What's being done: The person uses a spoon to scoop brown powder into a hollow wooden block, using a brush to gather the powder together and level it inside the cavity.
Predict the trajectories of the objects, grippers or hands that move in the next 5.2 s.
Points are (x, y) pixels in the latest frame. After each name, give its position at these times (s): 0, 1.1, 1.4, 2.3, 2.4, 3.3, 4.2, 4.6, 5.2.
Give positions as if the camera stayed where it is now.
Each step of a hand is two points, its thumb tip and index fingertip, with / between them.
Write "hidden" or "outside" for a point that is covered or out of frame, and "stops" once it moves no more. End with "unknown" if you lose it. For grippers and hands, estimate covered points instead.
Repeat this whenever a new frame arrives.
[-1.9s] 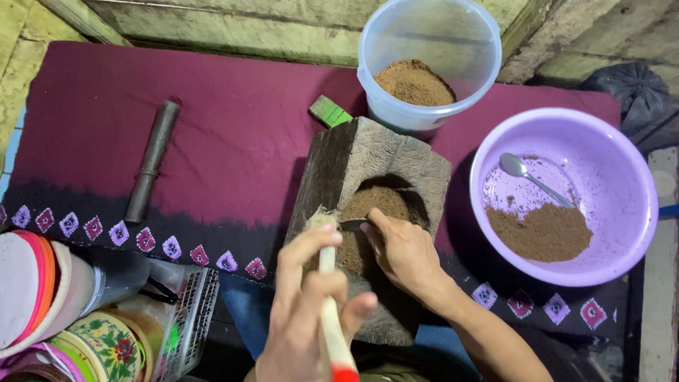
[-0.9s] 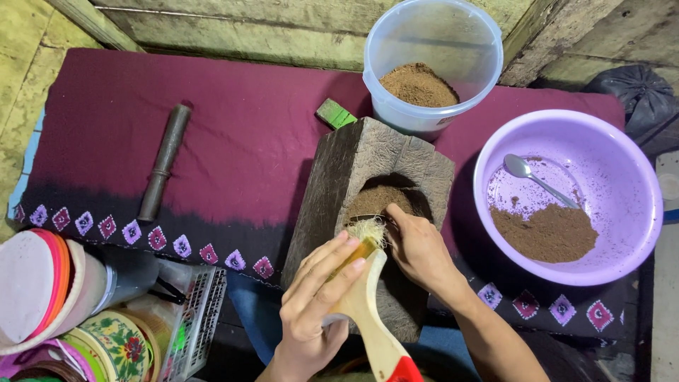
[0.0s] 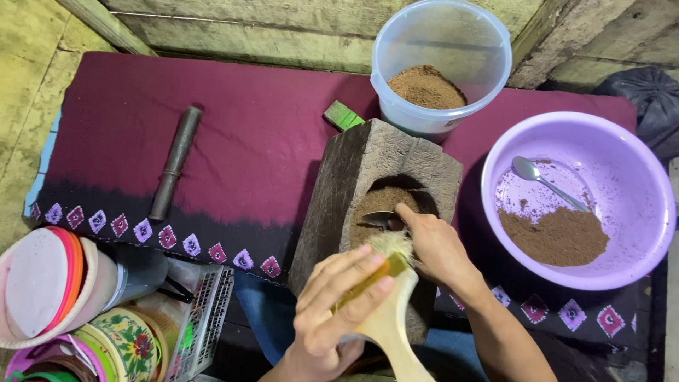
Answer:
wooden paintbrush with red handle tip: (382, 308) (341, 260) (312, 268) (310, 321) (310, 330) (297, 285) (295, 253) (300, 246) (366, 272)
metal spoon: (383, 218) (383, 218) (377, 224) hidden hidden (374, 213) (371, 228) (388, 201) hidden
left hand: (366, 320)/(388, 281) (350, 260)/(337, 239) (334, 278)/(276, 252) outside/(310, 365) outside/(309, 369) (229, 324)/(299, 316) (307, 267)/(297, 256) (318, 254)/(297, 238) (349, 295)/(335, 273)
right hand: (420, 246)/(400, 216) (390, 226)/(403, 233) (385, 229)/(398, 235) (384, 233)/(383, 223) (378, 248)/(377, 241) (391, 228)/(388, 213) (382, 235)/(390, 236) (398, 212)/(406, 212) (401, 244)/(390, 236)

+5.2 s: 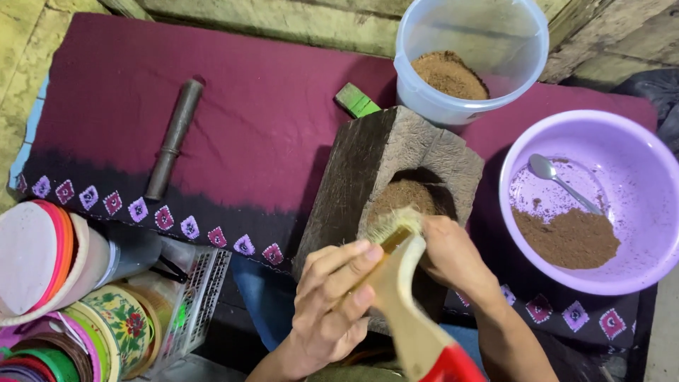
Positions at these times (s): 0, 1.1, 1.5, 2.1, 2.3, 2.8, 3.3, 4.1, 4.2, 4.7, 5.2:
wooden paintbrush with red handle tip: (398, 284) (386, 284) (387, 280) (383, 275) (388, 281) (392, 281) (397, 277) (319, 242) (324, 239) (337, 239) (330, 237)
metal spoon: hidden (398, 201) (399, 199) (396, 202) (396, 204) (397, 193) (403, 200) (382, 218) (381, 234) (384, 208) (385, 195)
left hand: (376, 306)/(367, 285) (365, 317)/(362, 294) (357, 322)/(359, 293) (355, 307)/(356, 287) (358, 317)/(360, 294) (362, 293)/(359, 291) (353, 294)/(360, 265) (345, 256)/(312, 234) (347, 252)/(329, 231) (357, 249)/(340, 222) (353, 247)/(336, 223)
right hand: (415, 243)/(403, 234) (393, 219)/(420, 227) (406, 222)/(427, 223) (410, 230)/(419, 226) (406, 229)/(411, 226) (407, 235)/(417, 227) (421, 213)/(428, 223) (394, 226)/(402, 227) (394, 238)/(402, 241) (409, 225)/(403, 210) (418, 223)/(406, 199)

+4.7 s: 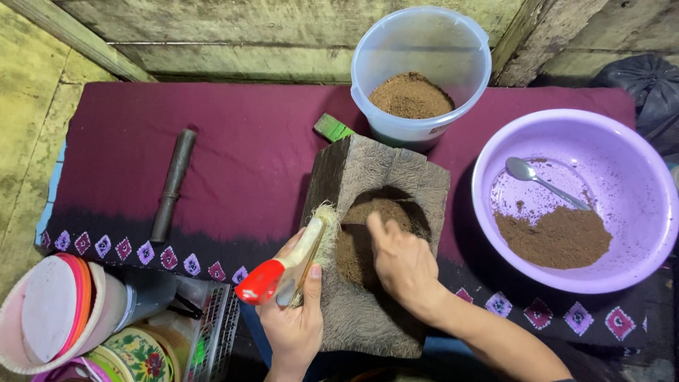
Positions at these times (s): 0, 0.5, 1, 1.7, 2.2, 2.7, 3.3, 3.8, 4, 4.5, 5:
metal spoon: (359, 225) (359, 213) (359, 210) (356, 223) (352, 232) (348, 247) (349, 247) (354, 228) (350, 250) (352, 235) (353, 233)
right hand: (384, 239)/(378, 225) (393, 237)/(378, 214) (394, 228)/(378, 209) (393, 238)/(377, 217) (388, 242)/(372, 222) (384, 258)/(363, 235) (383, 265)/(361, 235) (354, 246)/(364, 219) (352, 268)/(358, 240) (356, 252)/(362, 234) (356, 245)/(360, 228)

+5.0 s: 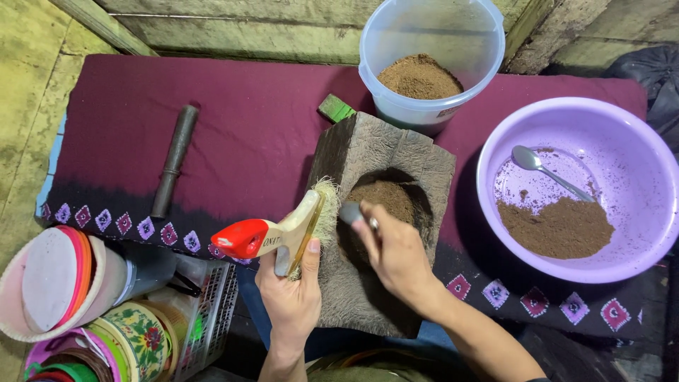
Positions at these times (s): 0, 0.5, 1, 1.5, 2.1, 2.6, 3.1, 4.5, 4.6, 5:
metal spoon: (353, 213) (359, 202) (360, 214) (354, 242) (356, 245) (354, 217) (357, 209) (350, 228) (355, 241) (353, 213)
right hand: (356, 225)/(360, 209) (363, 210)/(367, 197) (370, 223)/(370, 209) (359, 248)/(362, 240) (364, 250)/(359, 238) (363, 223)/(362, 212) (366, 216)/(364, 202) (357, 240)/(357, 223) (363, 251)/(364, 234) (361, 223)/(362, 207)

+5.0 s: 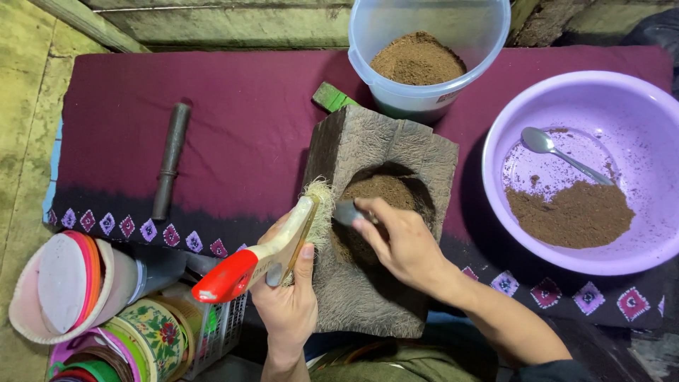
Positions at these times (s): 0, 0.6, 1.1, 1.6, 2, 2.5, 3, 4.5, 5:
metal spoon: (348, 214) (346, 218) (353, 210) (356, 224) (353, 247) (347, 232) (347, 215) (353, 208) (363, 184)
left hand: (307, 244)/(292, 222) (306, 243)/(285, 223) (308, 247)/(286, 224) (306, 244)/(286, 223) (305, 243)/(288, 221) (306, 243)/(291, 221) (308, 247)/(291, 236) stops
right hand: (357, 224)/(358, 206) (353, 229)/(355, 212) (364, 219)/(362, 199) (366, 230)/(363, 213) (359, 256)/(362, 244) (353, 239)/(368, 242) (354, 223)/(354, 208) (385, 218)/(377, 215) (374, 191)/(383, 198)

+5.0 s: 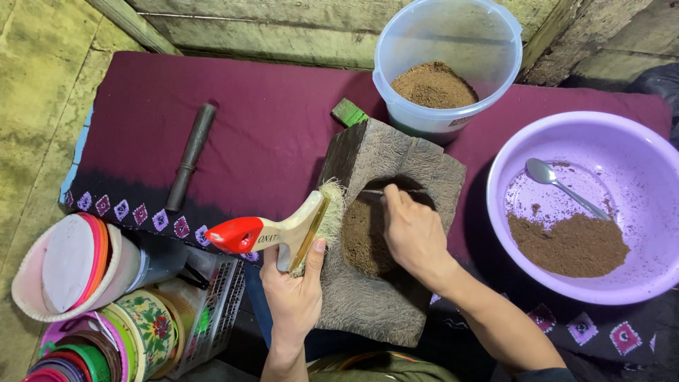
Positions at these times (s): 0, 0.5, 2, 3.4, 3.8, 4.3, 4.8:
metal spoon: (375, 192) (371, 200) (354, 235) (360, 209) (358, 252) (356, 218) (353, 224)
left hand: (320, 243)/(303, 227) (321, 245)/(303, 226) (320, 241)/(306, 219) (320, 240)/(317, 217) (321, 241)/(311, 218) (320, 240)/(318, 218) (321, 242)/(309, 218)
right hand: (384, 199)/(391, 208) (381, 207)/(392, 213) (383, 247)/(373, 233) (373, 215)/(381, 219) (394, 257)/(379, 249) (389, 229)/(375, 218) (382, 233)/(374, 228)

